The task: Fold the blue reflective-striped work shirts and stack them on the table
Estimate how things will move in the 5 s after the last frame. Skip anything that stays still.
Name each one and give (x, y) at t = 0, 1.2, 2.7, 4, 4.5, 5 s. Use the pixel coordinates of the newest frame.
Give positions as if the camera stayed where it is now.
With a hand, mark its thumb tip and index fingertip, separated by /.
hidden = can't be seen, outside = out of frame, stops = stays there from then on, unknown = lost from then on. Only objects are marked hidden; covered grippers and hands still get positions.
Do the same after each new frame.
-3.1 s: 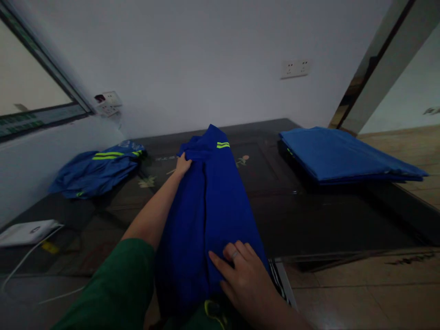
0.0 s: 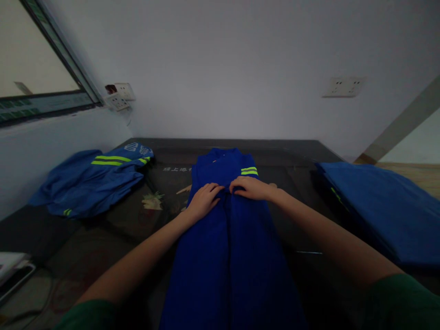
royal blue reflective-striped work shirt: (228, 234) (230, 242) (229, 225) (232, 219) stops
left hand: (218, 198)/(224, 189) (221, 204)/(224, 203) (224, 207)/(227, 209) (229, 213)/(235, 205) (230, 210)/(234, 205) (229, 207)/(232, 198)
right hand: (236, 192)/(231, 194) (230, 198)/(226, 195) (231, 189)/(225, 191) (243, 168)/(243, 162) (235, 177)/(232, 178) (232, 190)/(230, 189)

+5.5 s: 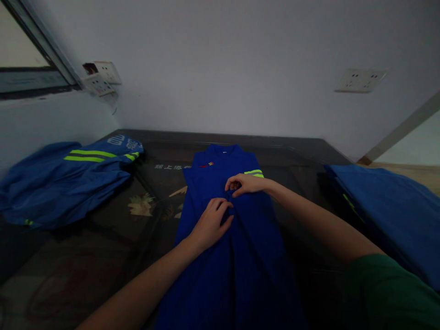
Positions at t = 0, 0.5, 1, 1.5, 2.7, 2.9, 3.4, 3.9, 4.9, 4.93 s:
royal blue reflective-striped work shirt: (230, 234) (230, 235) (230, 239) (230, 239) (229, 230) (230, 222) (230, 216) (227, 219) (232, 269) (232, 277)
left hand: (231, 216)/(234, 208) (225, 214)/(228, 213) (226, 216)/(229, 213) (233, 191)/(230, 193) (233, 194)/(234, 190) (232, 194)/(235, 191) (232, 193)/(237, 190) (230, 194)/(236, 189) (233, 200)/(236, 197) (234, 202)/(236, 199)
right hand: (233, 196)/(227, 193) (229, 192)/(231, 196) (228, 191)/(228, 192) (245, 179)/(241, 176) (244, 174)/(243, 174) (244, 159)/(241, 156) (244, 155)/(246, 154) (246, 153)/(246, 152) (253, 322)/(241, 314) outside

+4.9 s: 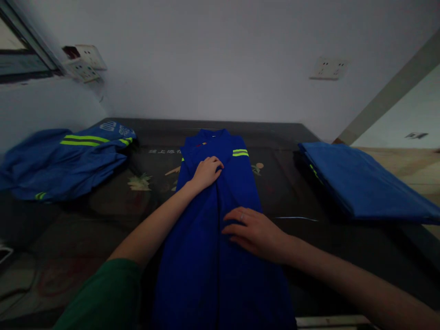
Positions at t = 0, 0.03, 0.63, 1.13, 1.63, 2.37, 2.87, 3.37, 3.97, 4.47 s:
royal blue reflective-striped work shirt: (219, 215) (219, 220) (220, 237) (222, 243) (222, 248) (220, 248) (217, 231) (218, 233) (227, 256) (222, 257)
left hand: (220, 171)/(223, 169) (221, 172)/(223, 171) (221, 185)/(225, 173) (220, 182)/(225, 175) (218, 186)/(223, 175) (236, 195)/(236, 181) (237, 196)/(235, 180) (228, 188)/(223, 174) (205, 271)/(220, 239) outside
right hand: (231, 235)/(223, 233) (234, 250)/(226, 247) outside outside outside outside unknown

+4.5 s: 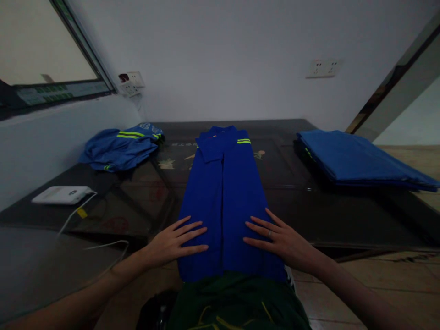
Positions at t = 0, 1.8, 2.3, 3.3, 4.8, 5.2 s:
royal blue reflective-striped work shirt: (224, 197) (234, 182) (233, 183) (224, 176) (228, 182) (227, 183)
right hand: (266, 242)/(244, 241) (247, 144)/(246, 145) (249, 145)/(251, 141) (201, 142)/(202, 141) (246, 135)/(246, 138) (246, 138)/(244, 139)

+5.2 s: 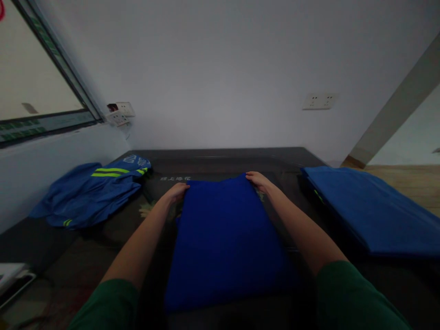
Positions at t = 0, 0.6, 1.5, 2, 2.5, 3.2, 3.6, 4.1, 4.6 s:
royal blue reflective-striped work shirt: (223, 238) (224, 232) (225, 232) (226, 231) (225, 234) (224, 227) (223, 231) (224, 230) (224, 224)
left hand: (193, 186)/(192, 189) (192, 179)/(192, 180) (190, 181)/(188, 179) (211, 186)/(213, 178) (206, 187)/(198, 182) (188, 188)/(184, 185) (190, 184)/(189, 182) (189, 184)/(187, 180) (207, 199)/(209, 190)
right hand: (245, 177)/(242, 177) (248, 173)/(247, 165) (246, 178)/(242, 176) (230, 184)/(231, 176) (238, 185)/(244, 178) (253, 180)/(256, 181) (250, 181)/(250, 180) (249, 179)/(248, 176) (237, 201)/(237, 190)

